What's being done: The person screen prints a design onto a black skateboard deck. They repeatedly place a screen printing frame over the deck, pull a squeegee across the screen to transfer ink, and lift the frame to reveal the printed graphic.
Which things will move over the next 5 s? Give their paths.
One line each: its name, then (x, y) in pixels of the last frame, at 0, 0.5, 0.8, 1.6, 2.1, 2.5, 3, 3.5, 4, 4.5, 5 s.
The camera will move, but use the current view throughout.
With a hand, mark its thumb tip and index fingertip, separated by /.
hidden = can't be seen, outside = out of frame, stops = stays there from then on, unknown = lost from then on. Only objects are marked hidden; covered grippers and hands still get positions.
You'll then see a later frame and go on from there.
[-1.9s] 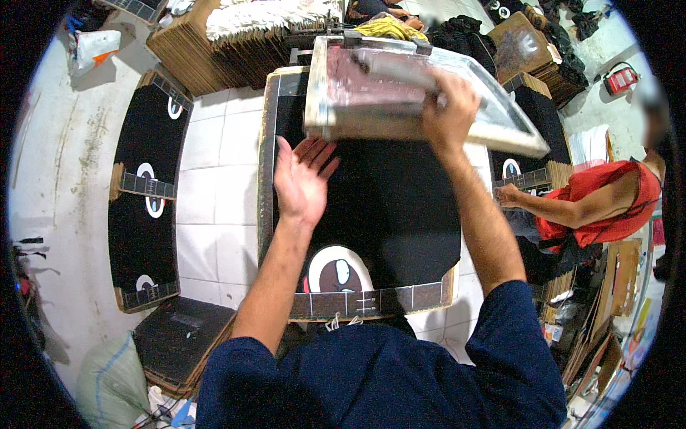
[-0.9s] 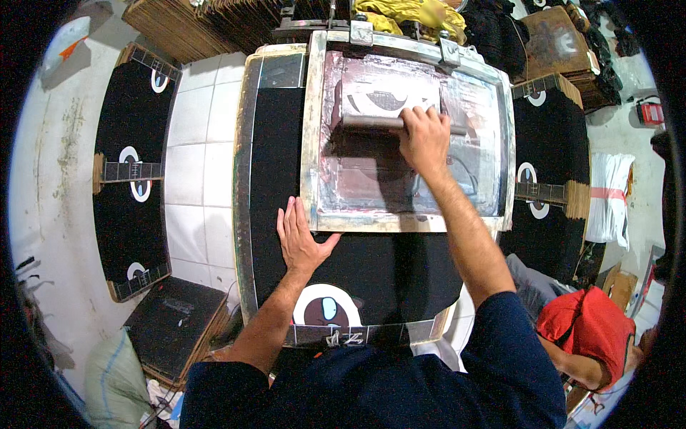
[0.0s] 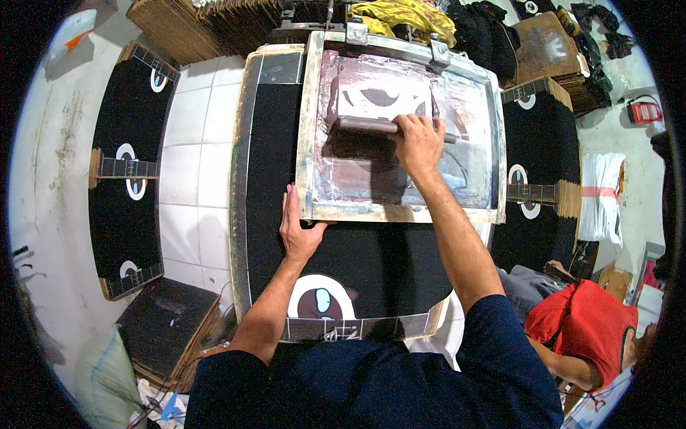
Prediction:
screen printing frame: (401, 131) (397, 128) (399, 129) (431, 124) (458, 3) outside (452, 6) outside (421, 4) (427, 1) (431, 9)
squeegee: (394, 128) (395, 108) (390, 59) (371, 173) outside outside outside outside outside hidden hidden
board with black printed fabric: hidden hidden hidden hidden hidden (263, 242) (255, 231) (212, 222) (244, 305) (293, 221) (289, 196)
left hand: (330, 217)/(291, 186) (330, 220)/(294, 193) (329, 219)/(294, 193) (300, 169)/(257, 138) (225, 241)/(217, 232) (277, 294)/(270, 281) (252, 302)/(249, 299) (178, 242)/(174, 247) (313, 373)/(316, 376) (356, 295)/(340, 279) (205, 295)/(217, 295)
right hand: (398, 131)/(399, 118) (396, 119)/(397, 100) (393, 77)/(395, 59) (408, 144)/(417, 128) outside unknown

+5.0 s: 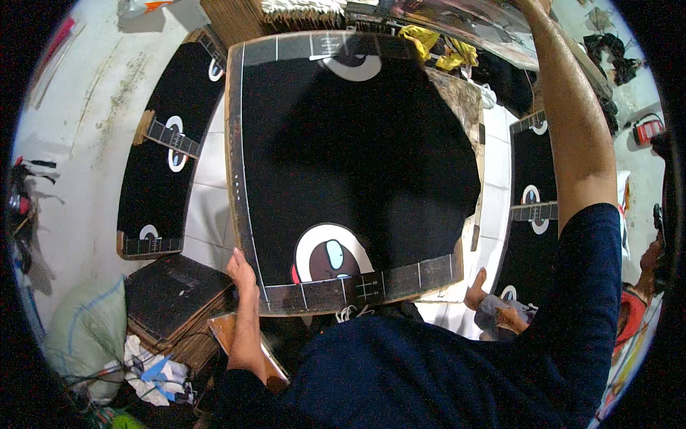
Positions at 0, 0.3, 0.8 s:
screen printing frame: (482, 27) (497, 40) (505, 53)
board with black printed fabric: (348, 166) (400, 182) (382, 193)
left hand: (236, 247)/(248, 253) (274, 231)/(282, 242) (286, 249)/(266, 242)

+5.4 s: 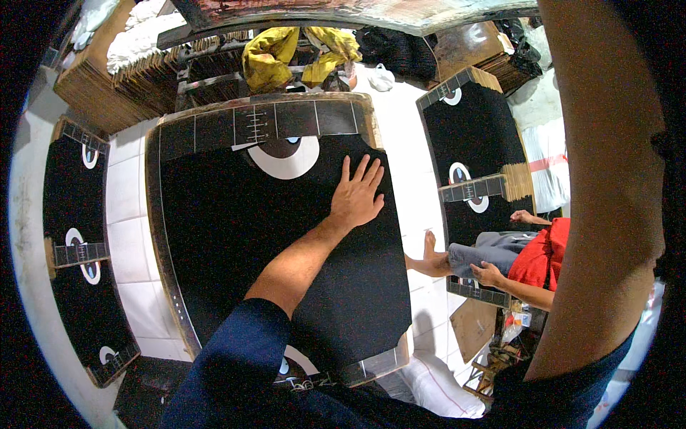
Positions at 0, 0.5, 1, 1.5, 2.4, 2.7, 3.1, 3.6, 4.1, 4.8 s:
squeegee: hidden hidden hidden (307, 207) (295, 138) (293, 141) (300, 187) (301, 149) (289, 99) (316, 226)
left hand: (382, 195)/(380, 167) (391, 320)/(402, 298) (392, 309)/(397, 278) (212, 287)/(237, 276) (269, 289)/(217, 267) (268, 291)/(217, 268) (267, 284)/(215, 262) (264, 283)/(220, 271) (266, 286)/(222, 275) (263, 281)/(216, 265)

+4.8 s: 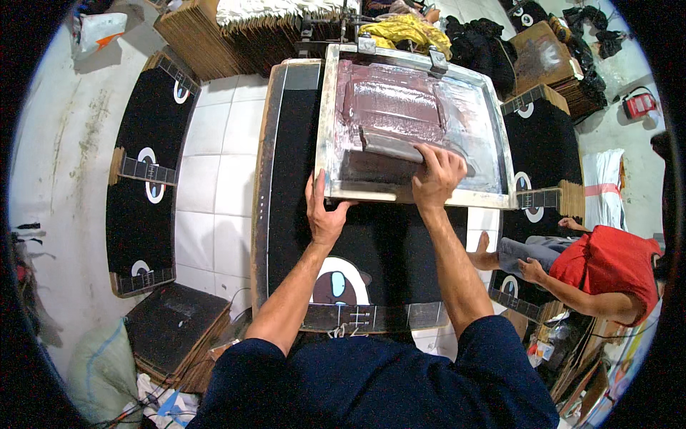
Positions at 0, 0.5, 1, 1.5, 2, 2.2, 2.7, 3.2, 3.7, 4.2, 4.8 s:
screen printing frame: (413, 129) (465, 47) (456, 19) (448, 24) (446, 17) (438, 11) (437, 24) (434, 23) (440, 22) (460, 35) (465, 39)
squeegee: (413, 152) outside outside outside outside outside outside outside outside hidden hidden
board with black printed fabric: hidden hidden hidden (273, 225) (254, 228) (218, 222) (237, 258) (297, 207) (298, 198) (364, 210) (344, 217)
left hand: (351, 197)/(320, 166) (256, 160)/(242, 149) (284, 294)/(281, 290) (272, 294)/(265, 285) (241, 277)/(239, 277) (207, 230)/(204, 235) (295, 324)/(294, 318) (396, 308)/(389, 285) (208, 264)/(217, 272) (250, 258)/(259, 270) (264, 281)/(249, 273)
right hand: (422, 163)/(420, 141) (484, 9)/outside outside outside outside outside outside outside outside outside outside

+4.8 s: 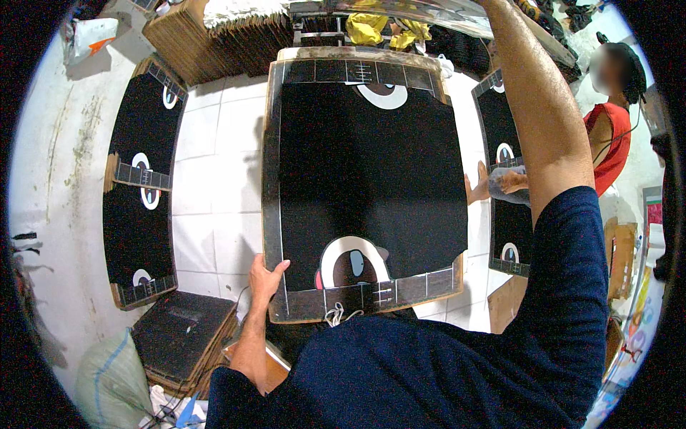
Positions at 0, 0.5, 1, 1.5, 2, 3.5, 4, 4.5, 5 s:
screen printing frame: (461, 16) (465, 20) (463, 43) (457, 38) (412, 110) (401, 116) stops
squeegee: hidden hidden hidden outside (405, 100) (396, 96) (381, 54) (378, 89) (387, 86)
left hand: (287, 263)/(269, 258) (284, 256)/(261, 244) (283, 256)/(256, 242) (299, 226)/(263, 210) (321, 162)/(321, 167) (357, 191)/(323, 160) (355, 191)/(321, 160) (347, 193)/(315, 163) (345, 195)/(312, 165)
right hand: outside outside outside outside (409, 104)/(404, 91) (401, 94)/(395, 82) (386, 62)/(379, 49) (385, 91)/(372, 80) (388, 83)/(384, 78)

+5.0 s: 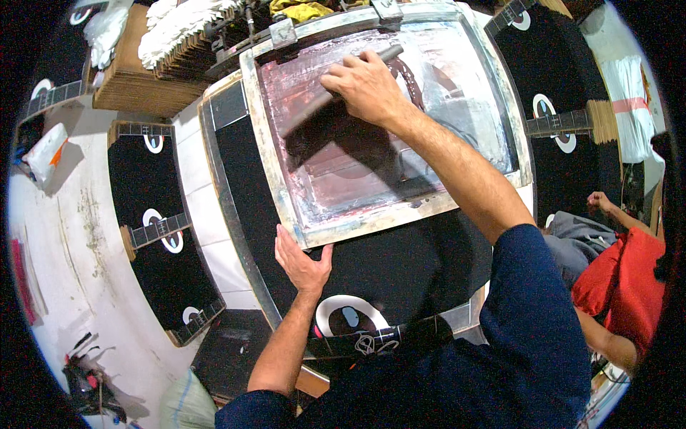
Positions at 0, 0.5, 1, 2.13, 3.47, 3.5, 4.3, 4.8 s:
screen printing frame: (381, 123) (381, 123) (381, 123) (381, 123) (378, 120) (380, 119) outside outside
squeegee: (341, 91) (370, 73) (339, 51) (366, 121) (365, 113) (365, 123) outside hidden
left hand: (330, 242)/(281, 226) (328, 242)/(280, 226) (336, 241)/(286, 225) (340, 236)/(289, 219) (337, 241)/(284, 212) (337, 241)/(285, 212) (216, 230)/(199, 213) (328, 299)/(326, 291)
right hand: (342, 86)/(331, 81) (368, 77)/(365, 60) (344, 60)/(335, 42) (378, 129)/(367, 116) (377, 121)/(361, 108) (379, 127)/(363, 113) unknown

